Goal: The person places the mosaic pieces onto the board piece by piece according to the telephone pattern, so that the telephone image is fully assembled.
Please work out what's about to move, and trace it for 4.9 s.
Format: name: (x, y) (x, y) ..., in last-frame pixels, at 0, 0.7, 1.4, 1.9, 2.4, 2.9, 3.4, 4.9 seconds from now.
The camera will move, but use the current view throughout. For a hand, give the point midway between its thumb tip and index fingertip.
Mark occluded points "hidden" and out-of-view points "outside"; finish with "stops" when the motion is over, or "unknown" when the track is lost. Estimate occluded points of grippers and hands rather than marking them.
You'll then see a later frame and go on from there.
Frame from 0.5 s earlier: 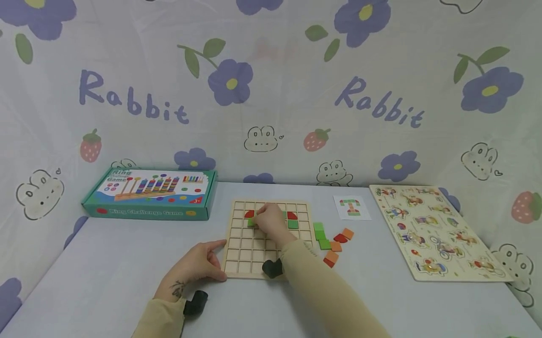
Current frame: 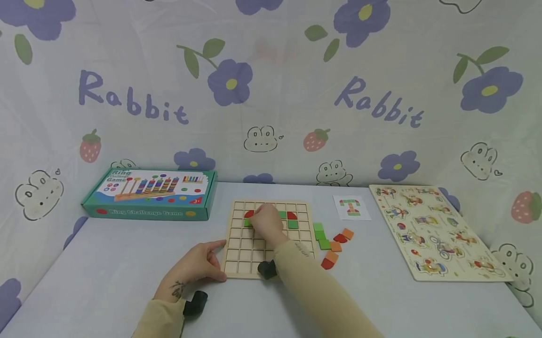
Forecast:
orange square tile: (347, 233) (347, 233) (347, 233) (347, 233) (347, 233) (348, 233) (350, 227) (269, 223)
right hand: (259, 216) (261, 217) (286, 202) (330, 211) (347, 226) (348, 230) (347, 224) (276, 216)

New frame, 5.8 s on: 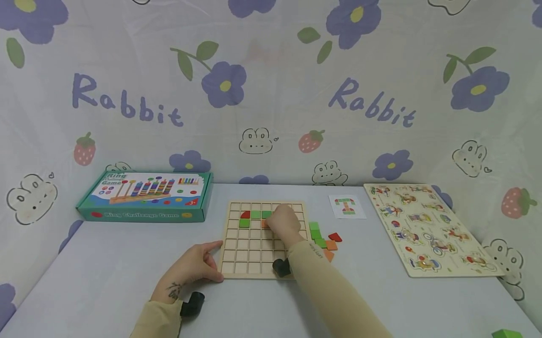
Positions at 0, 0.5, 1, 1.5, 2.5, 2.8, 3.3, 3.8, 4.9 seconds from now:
orange square tile: (329, 255) (329, 255) (329, 255) (328, 255) (326, 238) (302, 224) (274, 230) (267, 232) (266, 233)
right hand: (277, 218) (284, 207) (324, 230) (331, 248) (327, 235) (305, 221) (281, 221) (274, 224) (278, 227)

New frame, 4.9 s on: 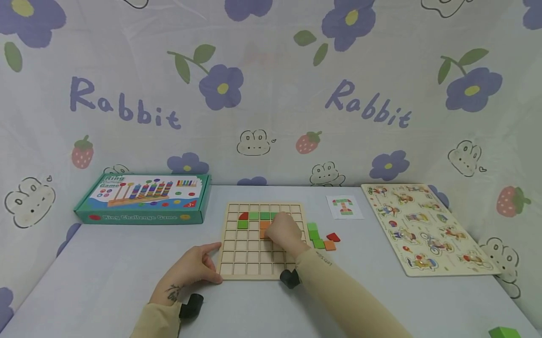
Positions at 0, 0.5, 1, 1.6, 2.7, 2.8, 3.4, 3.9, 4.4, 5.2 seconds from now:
orange square tile: (330, 245) (330, 245) (330, 245) (330, 245) (300, 235) (291, 236) (268, 243) stops
right hand: (276, 228) (290, 214) (327, 230) (328, 237) (303, 228) (294, 228) (273, 232) (271, 236) (272, 237) (324, 222)

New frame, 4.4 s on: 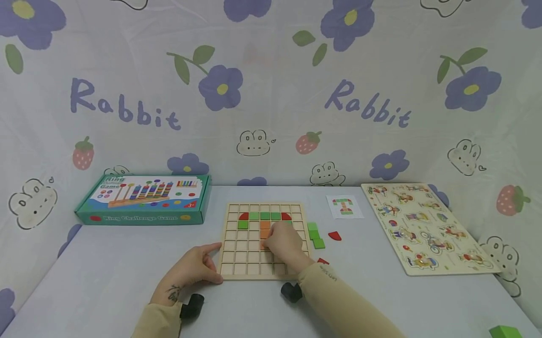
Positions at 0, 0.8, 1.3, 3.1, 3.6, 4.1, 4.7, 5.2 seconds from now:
red quarter-circle tile: (335, 236) (333, 235) (332, 234) (278, 242) stops
right hand: (272, 237) (324, 221) (331, 230) (282, 233) (280, 236) (280, 237) (308, 240) (319, 252)

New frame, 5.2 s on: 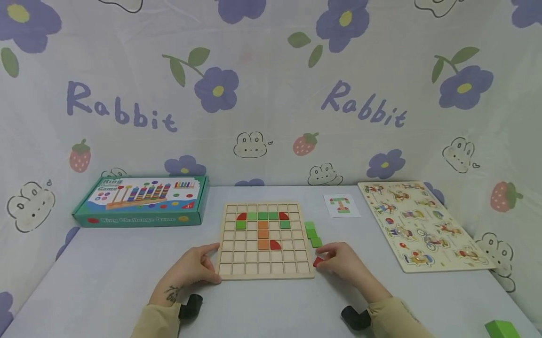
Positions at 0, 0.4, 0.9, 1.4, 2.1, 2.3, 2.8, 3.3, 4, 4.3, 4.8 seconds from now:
red quarter-circle tile: (318, 262) (320, 263) (309, 239) (260, 234) (251, 245) stops
right hand: (317, 251) (321, 255) (306, 233) (268, 229) (257, 237) (258, 237) (257, 237) (266, 231) (321, 228) (320, 233) (320, 238)

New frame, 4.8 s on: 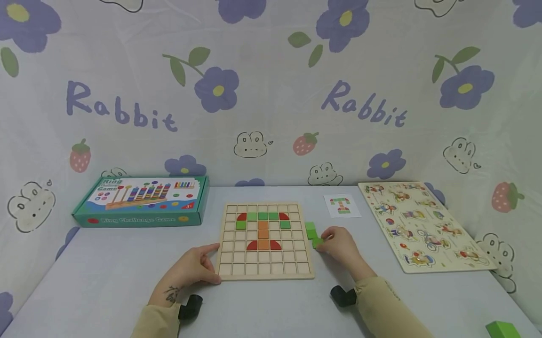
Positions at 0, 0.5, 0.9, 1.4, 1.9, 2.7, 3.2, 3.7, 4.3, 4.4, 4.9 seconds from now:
green square tile: (318, 242) (310, 237) (286, 252) (277, 256) stops
right hand: (320, 238) (316, 232) (290, 240) (283, 246) (284, 244) (316, 227) (315, 230) (316, 234) (317, 230) (317, 230) (310, 218)

